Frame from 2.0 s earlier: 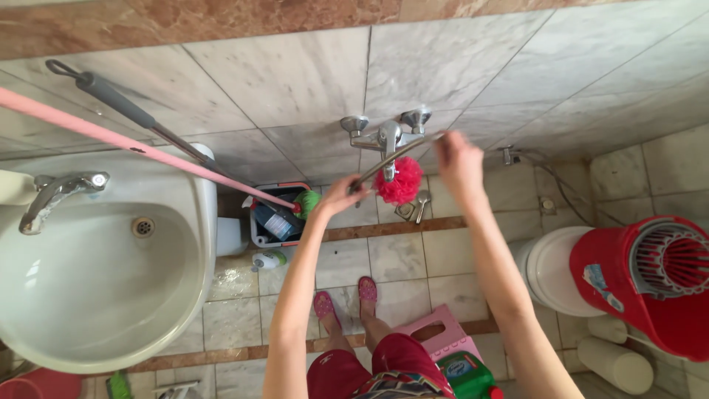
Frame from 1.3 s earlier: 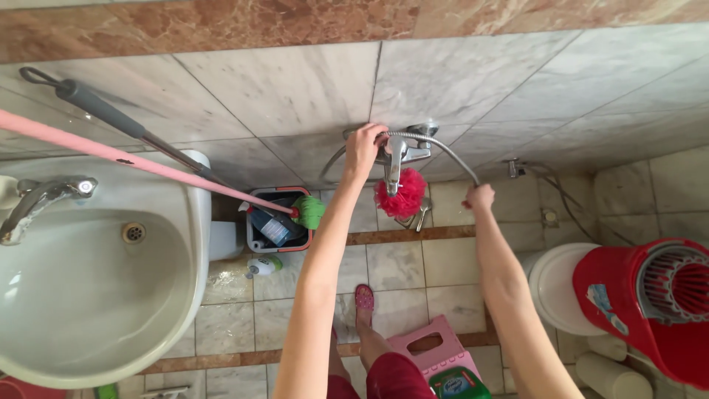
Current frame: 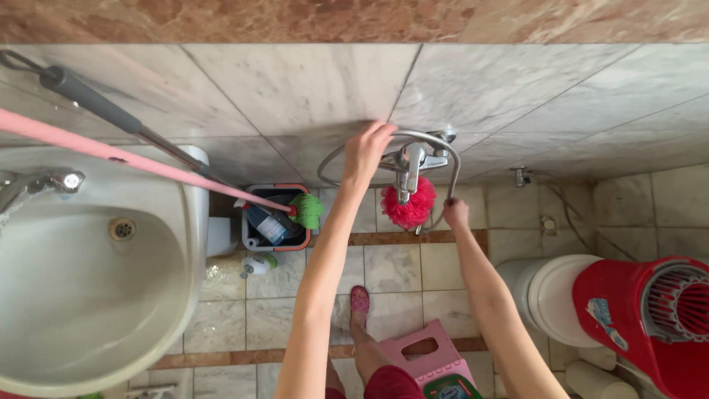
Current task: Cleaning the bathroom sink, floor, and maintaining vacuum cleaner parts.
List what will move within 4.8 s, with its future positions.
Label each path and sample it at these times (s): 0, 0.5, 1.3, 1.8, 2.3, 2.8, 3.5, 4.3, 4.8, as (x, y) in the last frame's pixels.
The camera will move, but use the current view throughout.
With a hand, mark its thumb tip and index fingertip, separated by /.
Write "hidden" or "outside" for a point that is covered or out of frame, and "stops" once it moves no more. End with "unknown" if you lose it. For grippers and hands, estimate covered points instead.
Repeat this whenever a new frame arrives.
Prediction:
metal shower hose: (415, 134) (386, 147) stops
red ribbed bucket with black handle: (8, 385) (8, 385) (8, 385) (8, 385) (8, 385) (8, 385) (8, 385) (8, 385) outside
left hand: (389, 134)/(393, 125) (349, 215)/(338, 210) outside outside outside outside outside outside outside
right hand: (444, 201)/(446, 199) (410, 245)/(412, 247) (176, 392)/(182, 384) outside/(81, 394) outside (3, 376)/(17, 366) (4, 367)/(10, 364) outside outside

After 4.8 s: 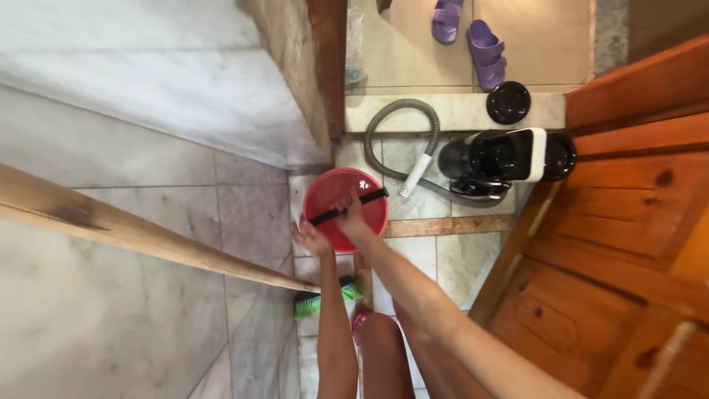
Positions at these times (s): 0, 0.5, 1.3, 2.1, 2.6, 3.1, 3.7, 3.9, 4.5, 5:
red ribbed bucket with black handle: (346, 209) (376, 273) outside outside outside hidden hidden hidden hidden hidden
left hand: (306, 219)/(302, 215) (323, 273)/(320, 260) outside outside outside outside outside unknown
right hand: (352, 185)/(349, 197) (382, 261)/(387, 280) outside unknown

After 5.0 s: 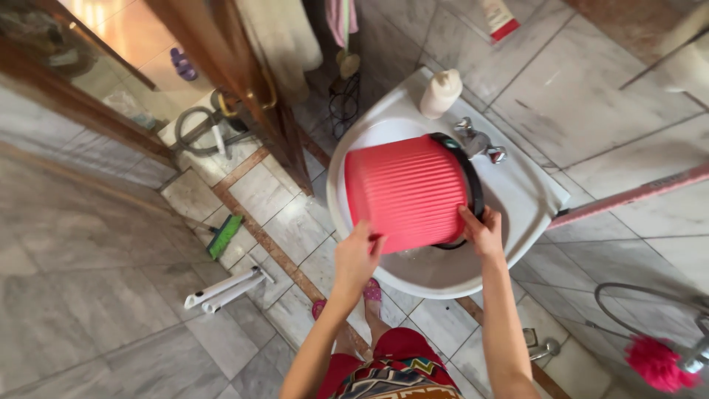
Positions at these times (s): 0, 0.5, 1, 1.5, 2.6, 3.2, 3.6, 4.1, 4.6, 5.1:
red ribbed bucket with black handle: (410, 194) (429, 195) (410, 203) (427, 186) (384, 170) (421, 204) (458, 223) (476, 246) (493, 253) (442, 208)
left hand: (385, 236)/(374, 227) (400, 193)/(376, 178) (369, 206)/(360, 190) (383, 180)/(382, 166) (363, 140)/(359, 141) (390, 167)/(390, 168) (414, 198)/(419, 192) (432, 230)/(441, 233) (440, 253)/(443, 253) (412, 178)/(420, 170)
right hand: (464, 206)/(470, 218) (412, 231)/(415, 223) (457, 190)/(460, 186) (480, 166)/(493, 162) (426, 184)/(423, 188) (475, 212)/(471, 214) (504, 199)/(506, 213) (485, 174)/(487, 182) (504, 172)/(506, 182) (486, 218)/(487, 228)

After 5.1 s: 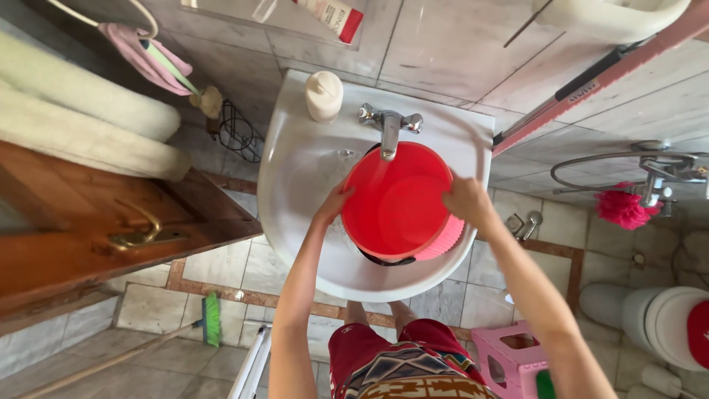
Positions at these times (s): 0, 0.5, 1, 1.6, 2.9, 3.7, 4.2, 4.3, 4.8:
red ribbed bucket with black handle: (400, 203) (378, 200) (364, 219) (345, 244) (362, 255) (487, 232) outside outside outside
left hand: (355, 187)/(357, 173) (337, 167)/(336, 147) (353, 213)/(333, 217) (330, 155)/(328, 185) (274, 194)/(302, 208) (396, 193)/(425, 196) outside/(677, 326) outside/(702, 347) outside
right hand: (446, 195)/(452, 202) (434, 210)/(432, 217) (414, 212)/(422, 215) (410, 140)/(413, 118) (426, 223)/(429, 200) (529, 313)/(525, 303) outside/(695, 391) outside/(685, 394) outside

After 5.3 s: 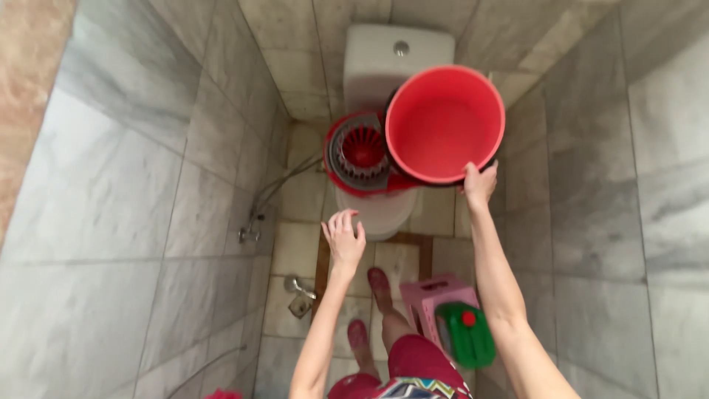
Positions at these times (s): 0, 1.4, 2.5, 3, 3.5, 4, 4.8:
red ribbed bucket with black handle: (444, 125) (424, 117) stops
left hand: (359, 220)/(354, 208) (299, 372)/(290, 374) outside outside outside outside outside
right hand: (468, 165)/(484, 158) (294, 335)/(285, 325) outside outside outside outside outside

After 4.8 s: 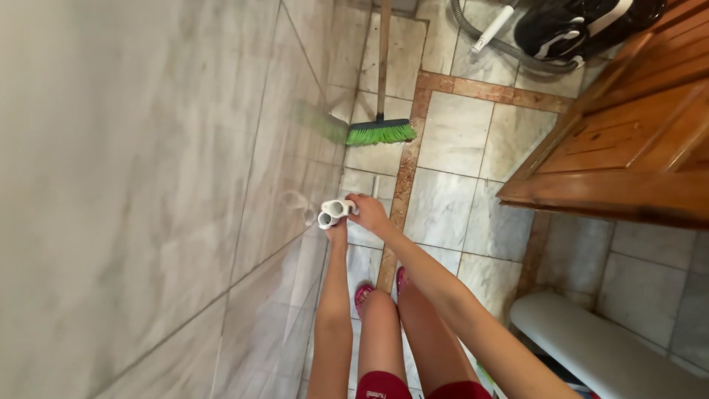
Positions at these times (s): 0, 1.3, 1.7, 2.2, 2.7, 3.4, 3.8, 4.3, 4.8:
white vacuum cleaner tubes: (337, 213) outside outside outside outside outside outside outside outside
left hand: (345, 210)/(334, 202) outside outside outside outside outside outside outside outside
right hand: (348, 217)/(347, 201) outside outside outside outside outside outside outside outside

